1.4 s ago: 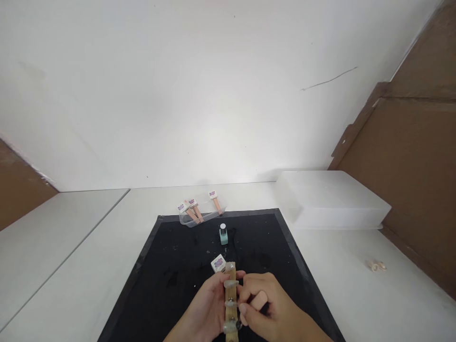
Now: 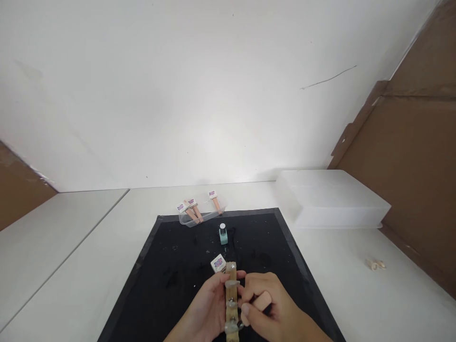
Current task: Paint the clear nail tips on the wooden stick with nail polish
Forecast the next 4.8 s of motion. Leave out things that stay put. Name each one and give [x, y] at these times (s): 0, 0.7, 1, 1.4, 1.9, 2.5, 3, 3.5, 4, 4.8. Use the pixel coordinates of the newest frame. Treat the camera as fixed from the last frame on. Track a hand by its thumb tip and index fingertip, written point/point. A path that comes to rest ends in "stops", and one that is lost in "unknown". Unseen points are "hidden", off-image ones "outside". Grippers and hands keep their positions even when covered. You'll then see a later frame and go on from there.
nail polish brush with peach cap: [254, 309] [250, 309] [249, 311] [252, 309] [250, 312] [250, 311] [251, 312] [246, 316] [247, 315] [255, 308]
right hand: [244, 305]/[251, 323] [242, 310]/[246, 321] [241, 312]/[246, 322] [245, 309]/[249, 320] [243, 314]/[247, 324] [242, 314]/[246, 322] [241, 313]/[245, 322] [239, 320]/[242, 326] [241, 319]/[242, 326] [248, 308]/[258, 318]

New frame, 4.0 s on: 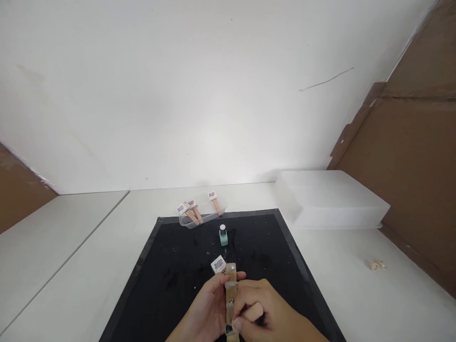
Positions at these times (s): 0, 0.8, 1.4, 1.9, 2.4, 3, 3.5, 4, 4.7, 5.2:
nail polish brush with peach cap: [247, 317] [255, 310] [249, 312] [255, 310] [250, 316] [256, 312] [254, 313] [254, 314] [253, 313] [254, 310]
right hand: [241, 322]/[241, 328] [247, 310]/[258, 320] [241, 313]/[247, 324] [245, 308]/[256, 320] [243, 318]/[250, 329] [245, 311]/[253, 325] [247, 312]/[255, 323] [243, 315]/[247, 326] [244, 314]/[248, 328] [243, 307]/[248, 324]

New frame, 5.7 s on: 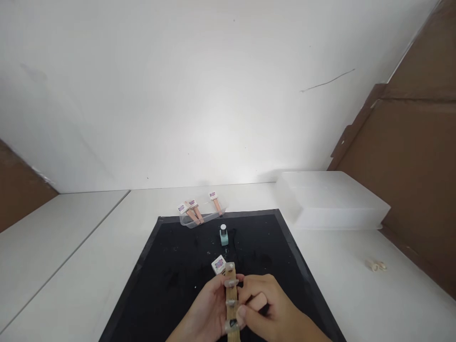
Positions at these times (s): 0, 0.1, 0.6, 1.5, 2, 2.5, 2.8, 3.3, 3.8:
nail polish brush with peach cap: [251, 309] [253, 307] [257, 304] [250, 313] [254, 310] [258, 307] [260, 305] [254, 308] [247, 315]
right hand: [241, 307]/[244, 320] [243, 303]/[249, 319] [244, 297]/[251, 317] [241, 319]/[241, 326] [246, 309]/[249, 321] [254, 310]/[258, 320] [258, 307]/[264, 317] [248, 308]/[246, 319] [238, 317]/[238, 324]

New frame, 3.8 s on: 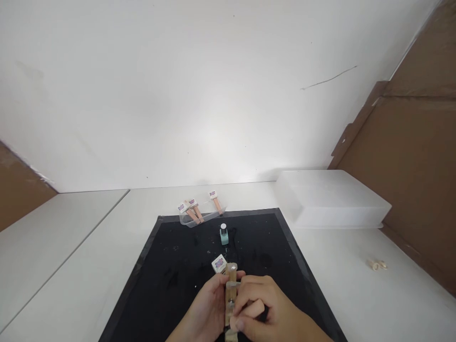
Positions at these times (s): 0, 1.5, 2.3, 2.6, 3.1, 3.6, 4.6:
nail polish brush with peach cap: [247, 315] [250, 308] [252, 303] [254, 306] [253, 297] stops
right hand: [238, 317]/[237, 324] [243, 302]/[251, 318] [241, 297]/[248, 316] [242, 298]/[257, 317] [243, 291]/[246, 306] [247, 287]/[256, 307] [244, 289]/[247, 305]

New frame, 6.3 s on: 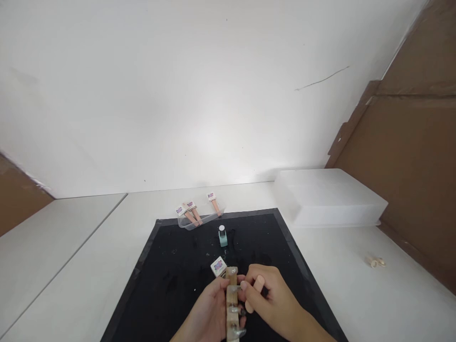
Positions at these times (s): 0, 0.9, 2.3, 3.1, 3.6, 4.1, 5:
wooden stick with clear nail tips: [232, 312] [232, 312] [231, 307] [233, 306] [234, 307] [236, 309] [217, 312]
nail polish brush with peach cap: [254, 294] [250, 293] [253, 305] [265, 325] [275, 322] [285, 307] [299, 293]
right hand: [242, 281]/[251, 303] [240, 282]/[247, 304] [250, 303]/[245, 313] [247, 305]/[255, 328] [263, 301]/[265, 325] [273, 301]/[272, 316] [291, 281]/[296, 296]

